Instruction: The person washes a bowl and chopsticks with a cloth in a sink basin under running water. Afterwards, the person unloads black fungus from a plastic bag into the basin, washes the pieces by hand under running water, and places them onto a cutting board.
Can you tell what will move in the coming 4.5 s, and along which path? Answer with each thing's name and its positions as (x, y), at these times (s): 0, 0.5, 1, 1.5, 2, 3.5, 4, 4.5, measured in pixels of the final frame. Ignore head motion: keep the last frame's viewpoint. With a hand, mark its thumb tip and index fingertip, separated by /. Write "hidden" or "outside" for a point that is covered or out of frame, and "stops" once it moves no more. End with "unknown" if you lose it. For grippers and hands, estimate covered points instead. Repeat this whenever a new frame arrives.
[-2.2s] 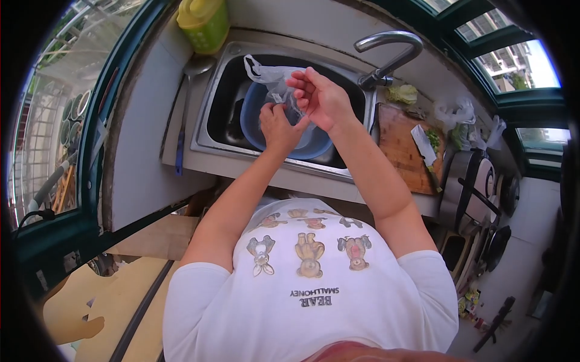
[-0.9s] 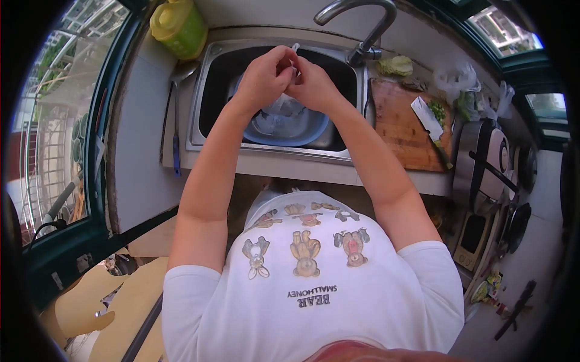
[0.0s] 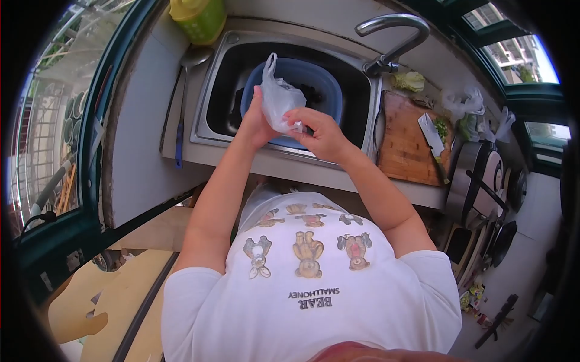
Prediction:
translucent plastic bag: (281, 101) (210, 96) (185, 120) stops
clump of black fungus: (310, 96) (310, 96) (310, 96) (310, 96) (296, 98) (309, 99) (315, 101) (315, 105)
left hand: (260, 87)/(289, 95) (210, 109)/(205, 87) (208, 133)/(199, 110) (245, 149)/(244, 128) (246, 145)/(247, 128) (270, 75)/(287, 79) (289, 91)/(290, 96) (285, 90)/(287, 93)
right hand: (293, 135)/(291, 124) (317, 152)/(314, 138) (396, 81)/(395, 69) (397, 75)/(399, 69) (286, 101)/(289, 91) (277, 82)/(284, 78) (294, 86)/(291, 93) (295, 88)/(295, 91)

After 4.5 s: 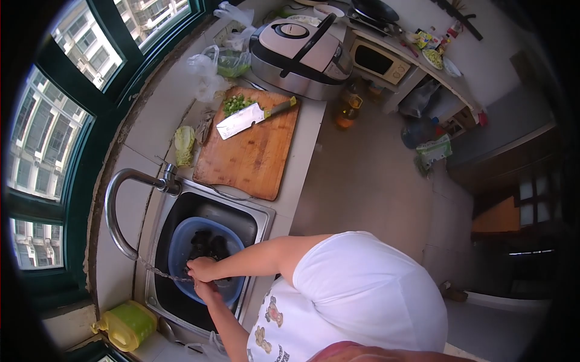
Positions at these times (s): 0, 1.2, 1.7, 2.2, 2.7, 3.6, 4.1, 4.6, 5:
clump of black fungus: (207, 250) (214, 267) (219, 296) (206, 271) (209, 279) (202, 273) (217, 277) (214, 277) (197, 270)
left hand: (195, 273)/(197, 269) (204, 278)/(202, 274) (207, 304)/(206, 300) (197, 287)/(201, 281) (204, 285)/(200, 283) (194, 289)/(196, 275) (199, 291)/(206, 287) (200, 296)/(203, 291) (193, 290)/(194, 278)
right hand: (191, 274)/(194, 271) (195, 253)/(197, 253) (216, 285)/(210, 282) (211, 287)/(200, 290) (193, 279)/(196, 278) (194, 290)/(192, 282) (209, 288)/(211, 289) (197, 268)/(193, 265) (191, 288)/(186, 282)

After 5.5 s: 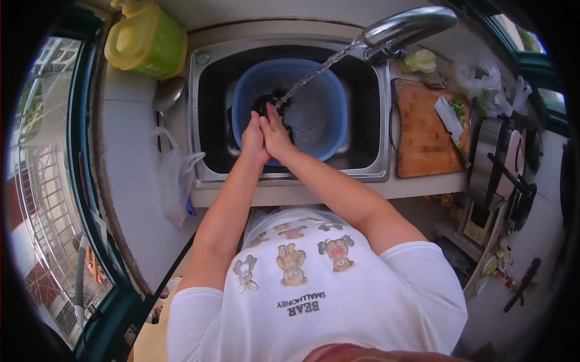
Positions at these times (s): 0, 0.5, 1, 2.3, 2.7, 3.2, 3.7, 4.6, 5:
clump of black fungus: (269, 107) (269, 117) (275, 119) (262, 127) (239, 132) (256, 125) (247, 135) (236, 137) (230, 139)
left hand: (256, 112)/(270, 110) (253, 116)/(272, 113) (251, 115)/(263, 117) (252, 115)/(263, 119) (240, 132)/(243, 127) (254, 120)/(259, 119) (252, 137)/(247, 131) (240, 140)/(236, 133) (234, 141)/(229, 133)
right hand: (264, 116)/(267, 107) (281, 108)/(284, 102) (252, 141)/(256, 128) (266, 144)/(253, 126) (248, 133)/(245, 129) (262, 128)/(259, 123) (287, 110)/(284, 106) (283, 119)/(279, 113) (285, 115)/(282, 111)

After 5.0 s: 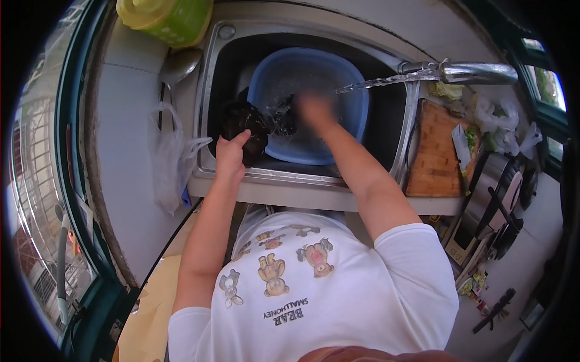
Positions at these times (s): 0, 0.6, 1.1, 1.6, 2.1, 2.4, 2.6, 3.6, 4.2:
blue plastic basin: (307, 106) (307, 106) (307, 106) (342, 113) (371, 102) (354, 102) (323, 99) (314, 104) (314, 104)
clump of black fungus: (245, 129) (273, 116) (269, 113) (236, 120) (242, 122) (243, 125) (255, 124) (340, 115) (340, 115)
black fungus piece: hidden hidden hidden hidden hidden hidden hidden (309, 123) (300, 112)
left hand: (249, 131)/(243, 121) (276, 113)/(267, 109) (277, 117)/(274, 112) (241, 122)/(239, 117) (250, 127)/(243, 114) (250, 128)/(244, 116) (267, 123)/(261, 112) (308, 112)/(306, 104) (291, 103)/(295, 106)
right hand: (303, 110)/(300, 105) (279, 106)/(277, 108) (352, 121)/(378, 107) (387, 134)/(394, 138) (416, 156)/(422, 160) (393, 141)/(399, 140) (375, 127)/(381, 122) (318, 132)/(310, 113) (303, 99)/(303, 96)

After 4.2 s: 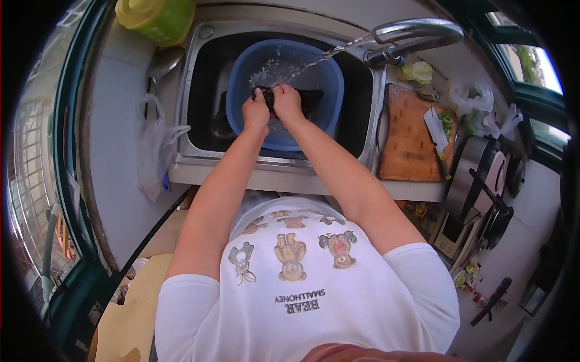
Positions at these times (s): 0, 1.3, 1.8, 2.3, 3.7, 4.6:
black fungus piece: (266, 97) (270, 84) (275, 85) (287, 104) (418, 129) (418, 129)
black fungus piece: hidden hidden hidden hidden (284, 107) (268, 104)
left hand: (261, 92)/(266, 95) (265, 90)/(271, 85) (258, 87)/(272, 87) (267, 87)/(285, 91) (286, 112)/(284, 107) (266, 106)/(261, 95)
right hand: (274, 89)/(274, 87) (264, 98)/(267, 89) (258, 99)/(266, 88) (277, 100)/(271, 91) (289, 105)/(285, 100) (285, 85)/(284, 86)

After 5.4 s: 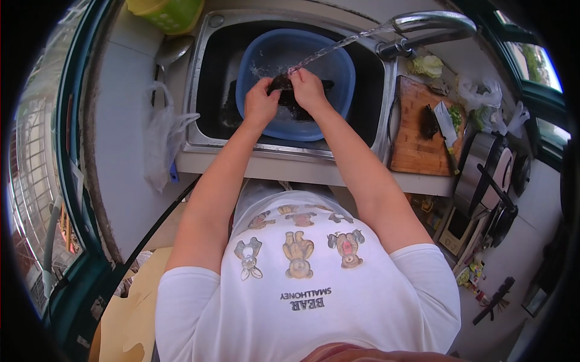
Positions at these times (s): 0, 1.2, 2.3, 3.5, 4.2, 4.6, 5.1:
clump of black fungus: (297, 103) (297, 103) (297, 103) (293, 98) (275, 93) stops
black fungus piece: (281, 84) (285, 83) (295, 93) (425, 134) stops
left hand: (278, 90)/(276, 86) (291, 91)/(291, 97) (282, 103)/(285, 104) (289, 99)/(285, 83) (272, 91)/(265, 81) (274, 89)/(269, 83) (281, 91)/(277, 84)
right hand: (285, 75)/(289, 77) (298, 66)/(291, 67) (307, 76)/(310, 77) (297, 92)/(300, 82) (281, 89)/(282, 81) (292, 84)/(295, 76) (291, 90)/(291, 86)

